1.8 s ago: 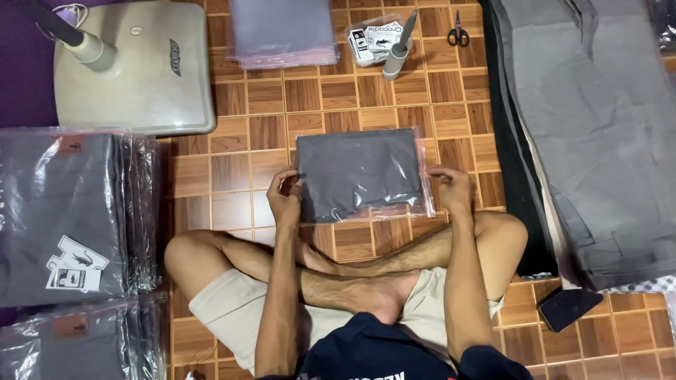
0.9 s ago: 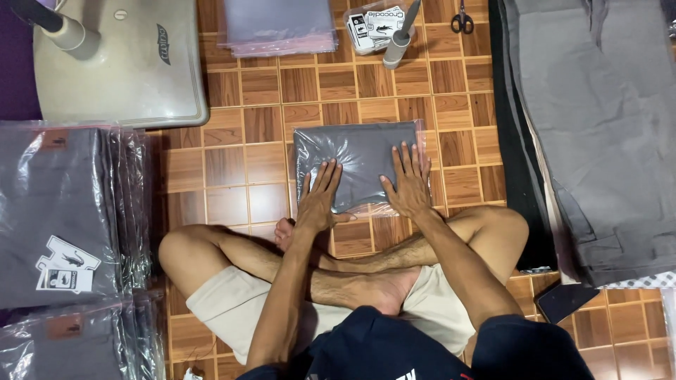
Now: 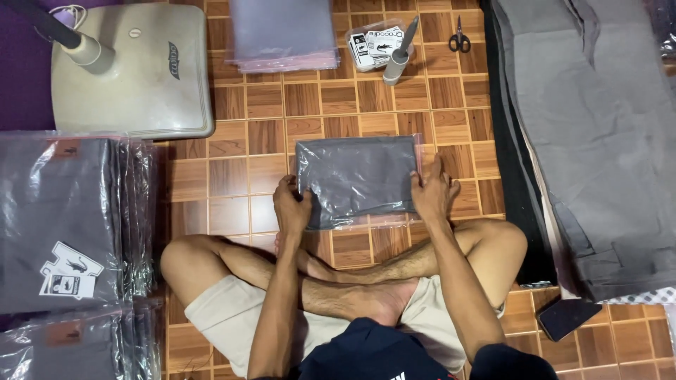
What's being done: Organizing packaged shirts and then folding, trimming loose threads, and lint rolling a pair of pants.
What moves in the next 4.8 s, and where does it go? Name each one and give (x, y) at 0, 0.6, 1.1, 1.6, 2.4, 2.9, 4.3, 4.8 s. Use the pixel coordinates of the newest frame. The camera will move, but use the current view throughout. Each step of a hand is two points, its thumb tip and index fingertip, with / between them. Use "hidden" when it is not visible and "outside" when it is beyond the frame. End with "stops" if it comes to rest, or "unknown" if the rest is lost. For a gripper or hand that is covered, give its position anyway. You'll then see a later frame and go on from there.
gray garment packaged in clear plastic bag: (357, 180) (368, 189) (379, 184) (362, 172) (362, 176) (364, 178) (40, 272) (13, 286)
left hand: (310, 192)/(293, 177) (317, 205)/(317, 184) (315, 186)/(309, 183) (301, 183)/(286, 163) (314, 189)/(304, 184) (312, 196)/(307, 180) outside outside
right hand: (413, 175)/(437, 156) (415, 187)/(423, 170) (434, 172)/(437, 169) (450, 182)/(438, 162) (409, 193)/(410, 170) (406, 179)/(398, 176) (83, 203)/(99, 211) outside

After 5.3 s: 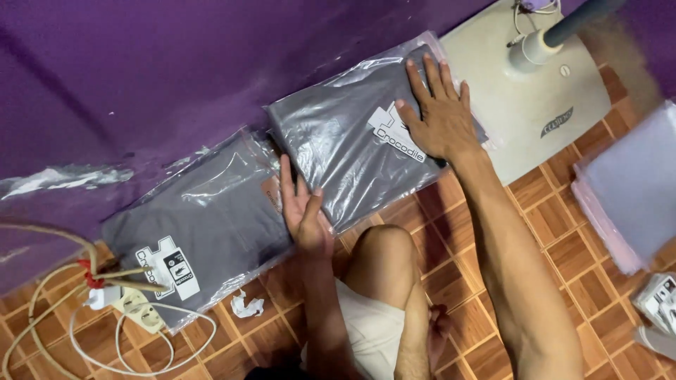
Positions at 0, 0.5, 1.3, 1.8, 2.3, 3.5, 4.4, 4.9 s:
gray garment packaged in clear plastic bag: (372, 132) (375, 128) (407, 129) stops
left hand: (322, 198)/(287, 160) (327, 191)/(297, 169) (347, 204)/(324, 173) outside outside outside outside outside
right hand: (400, 103)/(410, 63) (402, 103)/(411, 63) (507, 194)/(528, 167) outside unknown

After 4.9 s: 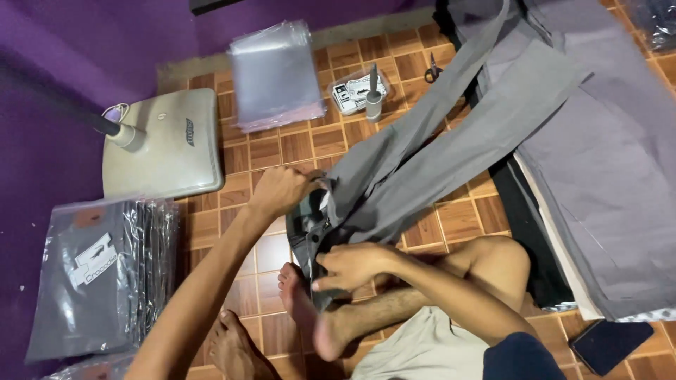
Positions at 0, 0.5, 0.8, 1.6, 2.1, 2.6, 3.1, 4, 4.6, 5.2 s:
gray pants: (423, 164) (390, 166) (385, 179) (366, 182) (368, 183) (361, 185) (353, 181) (364, 181) (363, 179) (367, 187)
left hand: (318, 187)/(310, 180) (257, 207)/(251, 211) (273, 216)/(262, 211) (242, 188)/(237, 188) (248, 201)/(247, 204) (267, 212)/(264, 200) (266, 192)/(275, 199) (261, 196)/(270, 188) (282, 193)/(279, 191) (299, 198)/(302, 195)
right hand: (315, 285)/(351, 284) (384, 177)/(367, 139) (388, 180)/(394, 164) (372, 189)/(373, 178) (332, 193)/(321, 179) (309, 203)/(309, 201) (277, 214)/(277, 214) (317, 192)/(317, 195) (315, 204)/(315, 205) (307, 195)/(306, 183)

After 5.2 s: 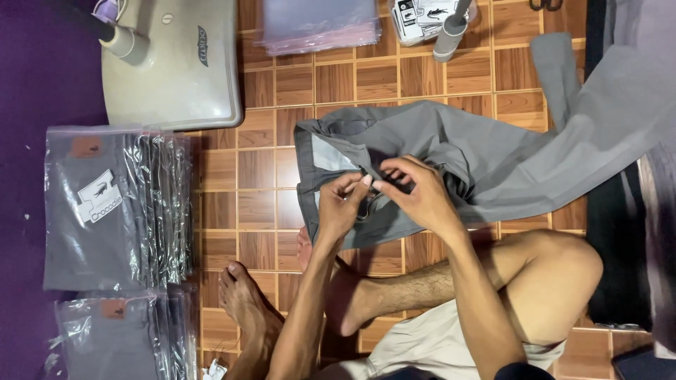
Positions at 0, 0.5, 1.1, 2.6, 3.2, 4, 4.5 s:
left hand: (366, 182)/(370, 178) (375, 179)/(384, 189) (374, 179)/(379, 177) (361, 180)/(365, 172) (360, 177)/(367, 172) (372, 184)/(371, 167) (377, 191)/(383, 183)
right hand: (380, 186)/(380, 169) (392, 171)/(385, 175) (386, 181)/(384, 177) (381, 177)/(377, 175) (397, 164)/(390, 168) (384, 175)/(386, 179) (386, 180)/(389, 181)

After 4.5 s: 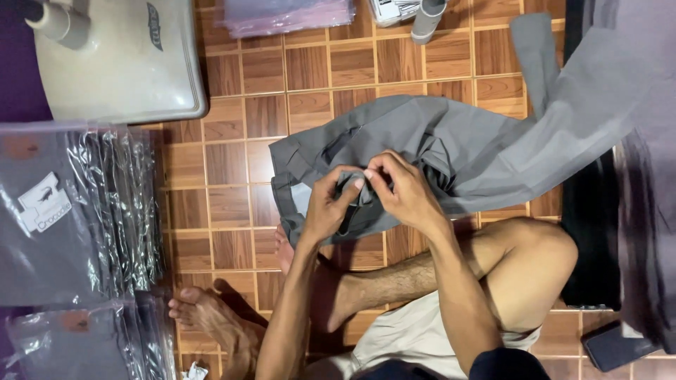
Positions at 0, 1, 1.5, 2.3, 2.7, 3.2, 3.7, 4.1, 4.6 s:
gray pants: (433, 158) (431, 156) (426, 159) (429, 148) (422, 147) (413, 142) stops
black-handled scissors: hidden outside (513, 6) (498, 75) (347, 184) (346, 186) (341, 181) (350, 182) (354, 185)
left hand: (360, 184)/(365, 176) (369, 171)/(369, 162) (370, 167)/(372, 165) (337, 161)/(338, 162) (328, 147)/(331, 145) (334, 144)/(336, 142) stops
right hand: (370, 174)/(372, 174) (494, 26)/outside (504, 24)/(510, 24) (482, 84)/(517, 54) (363, 180)/(340, 179) (353, 192)/(350, 186) (339, 194)/(353, 178) (357, 184)/(353, 180) (358, 189)/(358, 189)

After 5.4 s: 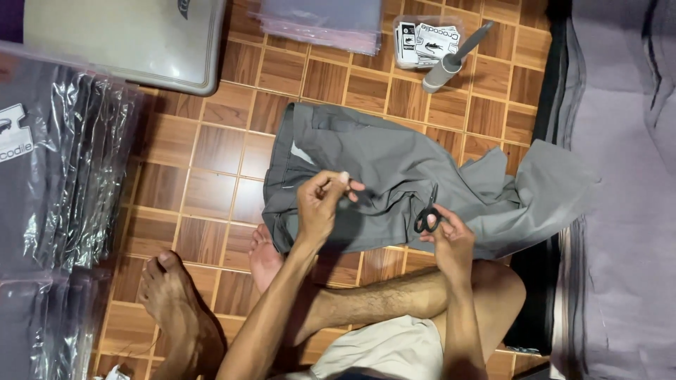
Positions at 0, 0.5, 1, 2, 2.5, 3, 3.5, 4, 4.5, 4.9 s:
gray pants: (412, 190) (412, 190) (412, 190) (412, 190) (412, 190) (420, 201) (422, 203) (424, 203) (431, 203) (433, 206)
black-handled scissors: (429, 212) (470, 106) (485, 82) stops
left hand: (347, 177)/(350, 189) (374, 198)/(368, 191) (386, 192)/(393, 186) (396, 285)/(401, 254) (310, 193)/(298, 181) (323, 208)/(309, 192) (354, 222)/(350, 212) (368, 207)/(359, 202) (356, 200)/(339, 206) (339, 195)/(323, 203)
right hand: (431, 218)/(435, 207) (466, 109)/(470, 105) (420, 166)/(404, 175) (399, 259)/(397, 263) (490, 358)/(488, 367) (448, 329)/(413, 292) (365, 203)/(363, 192) (376, 197)/(372, 193) (376, 195)/(376, 197) (378, 198)/(382, 205)

